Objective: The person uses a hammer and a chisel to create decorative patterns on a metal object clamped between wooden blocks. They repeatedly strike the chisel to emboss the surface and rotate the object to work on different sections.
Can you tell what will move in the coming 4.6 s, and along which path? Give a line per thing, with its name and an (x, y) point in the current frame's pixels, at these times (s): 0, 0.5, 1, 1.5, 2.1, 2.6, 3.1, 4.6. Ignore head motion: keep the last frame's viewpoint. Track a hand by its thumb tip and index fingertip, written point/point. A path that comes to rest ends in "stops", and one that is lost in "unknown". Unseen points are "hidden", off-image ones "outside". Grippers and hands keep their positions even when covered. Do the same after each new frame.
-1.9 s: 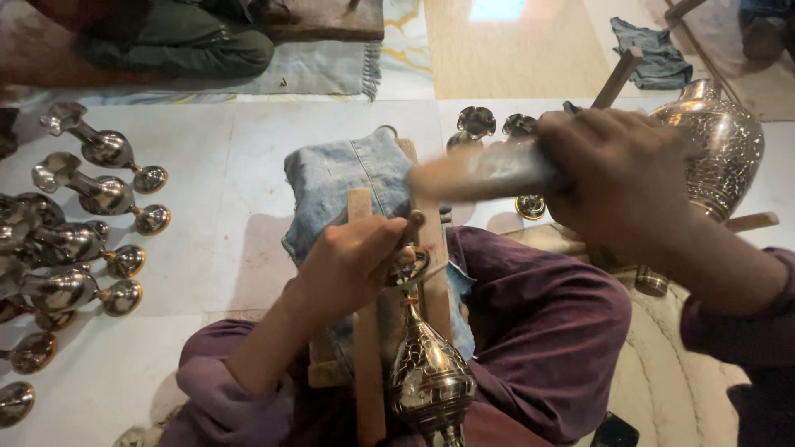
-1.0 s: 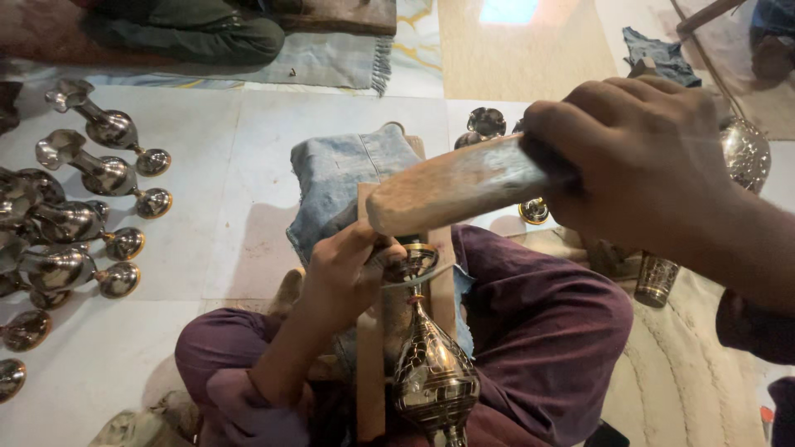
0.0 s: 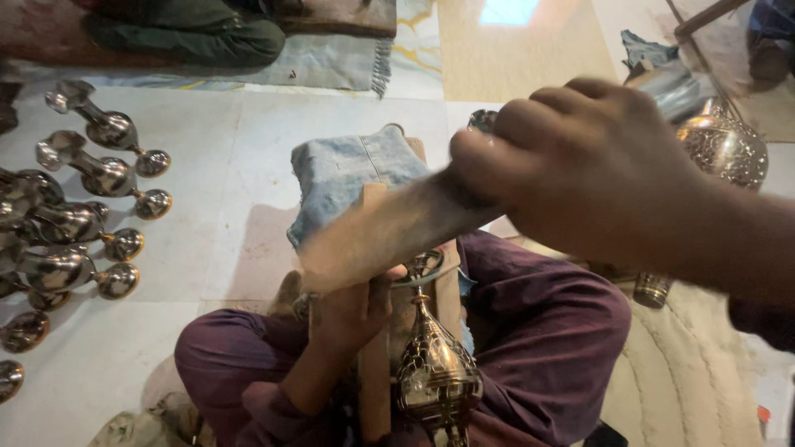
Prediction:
flat wooden mallet stick: (484, 189) (490, 145) (440, 172) (469, 162) (491, 132) (508, 144) (472, 174) (478, 184)
small metal chisel: (373, 244) (369, 244) (367, 257) (369, 275) (373, 267) (390, 250) (386, 270) (397, 252)
left hand: (391, 267)/(387, 263) (389, 250)/(380, 250) (389, 262)/(381, 259) (392, 271)/(388, 264) (406, 272)/(390, 269) (411, 261)/(400, 253) (405, 272)/(397, 268) (415, 262)/(412, 252)
right hand: (467, 166)/(465, 146) (503, 153)/(481, 120) (447, 153)/(434, 130) (441, 180)/(408, 144) (442, 167)/(423, 142) (477, 159)/(456, 126) (501, 185)/(480, 142) (509, 207)/(510, 162)

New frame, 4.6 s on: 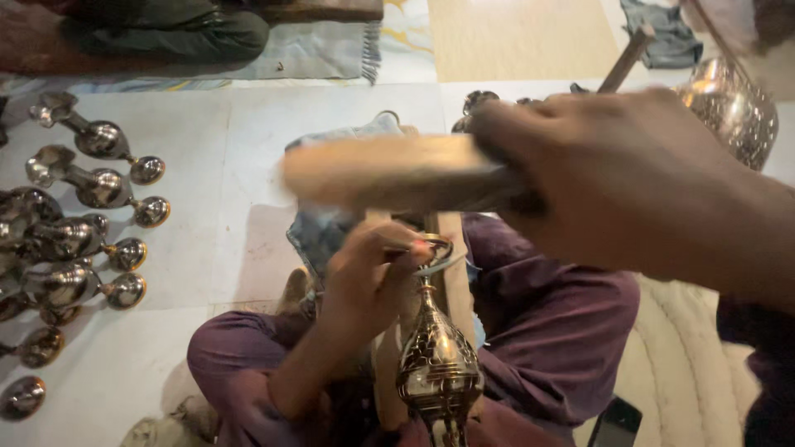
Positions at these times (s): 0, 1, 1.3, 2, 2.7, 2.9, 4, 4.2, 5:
flat wooden mallet stick: (478, 171) (582, 206) (564, 217) (591, 233) (600, 202) (561, 228) (533, 220) (573, 209) (511, 369)
small metal chisel: (400, 246) (453, 227) (456, 226) (462, 246) (440, 251) (440, 256) (432, 240) (431, 237) (399, 222)
left hand: (419, 255)/(416, 245) (421, 261)/(429, 240) (430, 258)/(423, 246) (421, 269)/(439, 251) (420, 270)/(426, 249) (424, 271)/(429, 249) (398, 272)/(394, 255) (419, 257)/(424, 237) (392, 240)/(397, 216)
right hand: (512, 193)/(511, 146) (542, 234)/(561, 216) (537, 243)/(553, 210) (550, 241)/(573, 245) (545, 226)/(565, 201) (554, 223)/(578, 194) (531, 218)/(549, 184) (566, 214)/(585, 172) (493, 429)/(444, 358)

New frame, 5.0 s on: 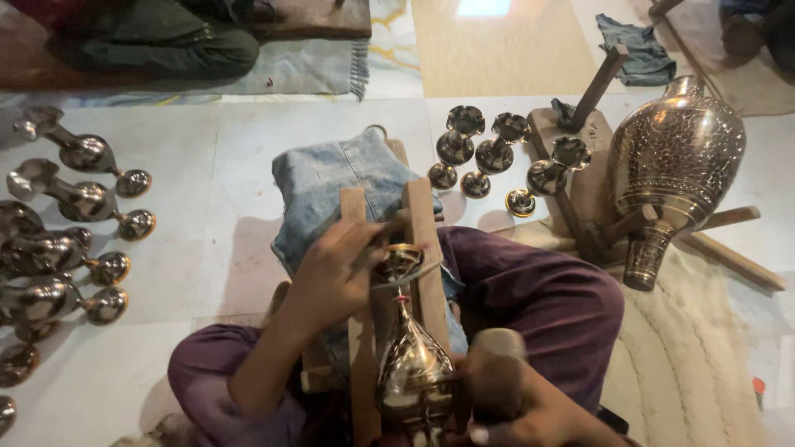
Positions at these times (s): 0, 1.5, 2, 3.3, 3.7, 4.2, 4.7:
flat wooden mallet stick: (497, 379) (581, 223) (562, 239) (550, 194) (563, 207) (556, 178) (521, 168)
small metal chisel: (385, 233) (458, 231) (434, 247) (409, 239) (398, 251) (410, 227) (391, 241)
left hand: (378, 251)/(383, 227) (431, 254)/(436, 232) (426, 267)/(423, 244) (404, 246)/(401, 235) (397, 265)/(403, 232) (405, 246)/(403, 223) (394, 261)/(390, 238)
right hand: (479, 440)/(431, 369) (579, 250)/(607, 189) (583, 254)/(593, 190) (561, 229)/(566, 144) (568, 239)/(566, 169) (600, 214)/(580, 130) (544, 198)/(516, 131)

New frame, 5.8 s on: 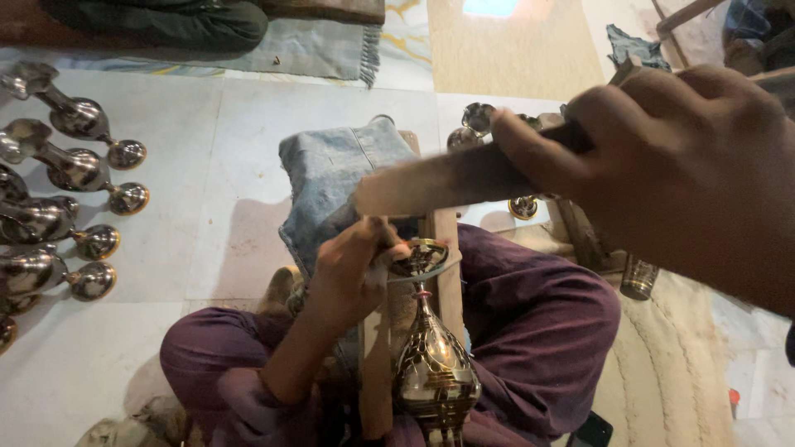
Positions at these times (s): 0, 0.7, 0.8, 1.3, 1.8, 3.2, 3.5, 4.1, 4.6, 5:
flat wooden mallet stick: (522, 164) (480, 169) (502, 162) (487, 144) (436, 191) (531, 242) (572, 188) (558, 194) (585, 182) (563, 234)
small metal chisel: (383, 232) (364, 244) (368, 240) (365, 241) hidden (422, 243) (423, 245) (418, 226) (429, 242) (436, 254)
left hand: (403, 251)/(386, 214) (385, 254)/(376, 246) (385, 246)/(378, 240) (390, 252)/(383, 247) (382, 270)/(383, 261) (402, 262)/(416, 233) (400, 269)/(421, 234) (420, 253)/(415, 219) (416, 262)/(427, 235) (418, 264)/(434, 244)
right hand: (551, 174)/(508, 115) (525, 190)/(487, 123) (547, 186)/(517, 120) (483, 153)/(411, 105) (472, 181)/(401, 152) (548, 288)/(555, 218) (566, 240)/(572, 171) (564, 219)/(537, 156) (570, 234)/(581, 165) (574, 234)/(581, 179)

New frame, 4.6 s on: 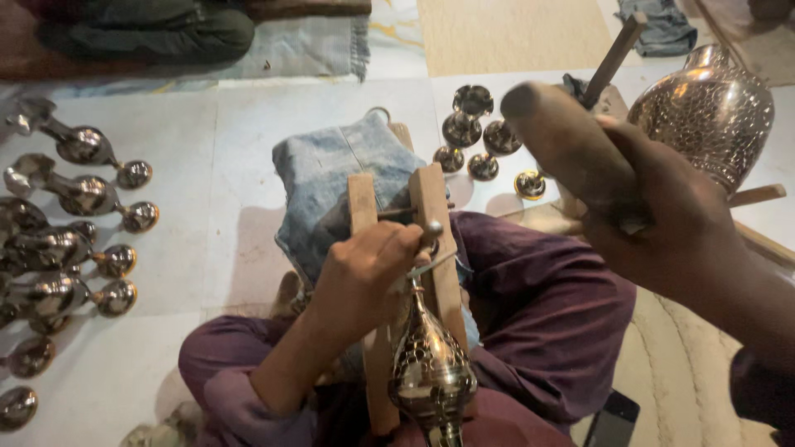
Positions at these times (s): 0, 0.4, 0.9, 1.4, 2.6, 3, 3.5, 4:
flat wooden mallet stick: (584, 159) (566, 216) (544, 187) (546, 198) (600, 233) (578, 189) (555, 156) (543, 171)
small metal chisel: (427, 236) (435, 248) (396, 252) (395, 254) (361, 201) (428, 210) (411, 227) hidden
left hand: (417, 256)/(423, 229) (418, 259)/(431, 238) (396, 272)/(394, 248) (406, 259)/(397, 249) (397, 224)/(382, 206) (425, 231)/(427, 198) (425, 242)/(409, 218) (397, 267)/(407, 240)
right hand: (572, 216)/(577, 142) (579, 214)/(579, 156) (565, 194)/(525, 148) (565, 218)/(525, 163) (566, 269)/(593, 237) (590, 223)/(614, 181) (594, 172)/(580, 101) (558, 180)/(541, 106)

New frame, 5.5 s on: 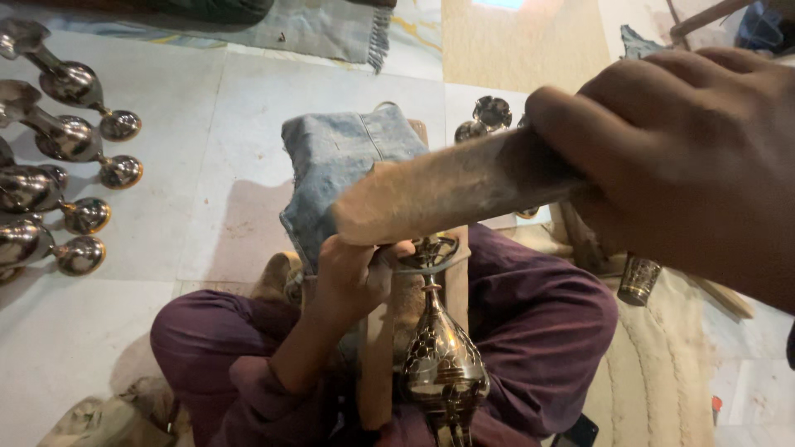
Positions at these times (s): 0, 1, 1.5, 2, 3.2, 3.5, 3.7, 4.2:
flat wooden mallet stick: (515, 168) (481, 148) (476, 250) (489, 330) (537, 153) (538, 162) (561, 152) (566, 215)
small metal chisel: hidden (381, 249) (383, 241) (459, 214) (408, 227) (417, 221) (406, 241) hidden
left hand: (404, 243)/(402, 235) (394, 247)/(390, 236) (396, 244)/(395, 236) (429, 236)/(429, 218) (423, 260)/(416, 235) (428, 252)/(427, 221) (415, 250)/(416, 231) (422, 256)/(418, 237)
right hand: (574, 184)/(551, 116) (476, 167)/(428, 125) (495, 328)/(488, 273) (498, 375)/(466, 335) (556, 197)/(549, 132) (564, 194)/(563, 157) (578, 191)/(590, 118) (570, 233)/(596, 178)

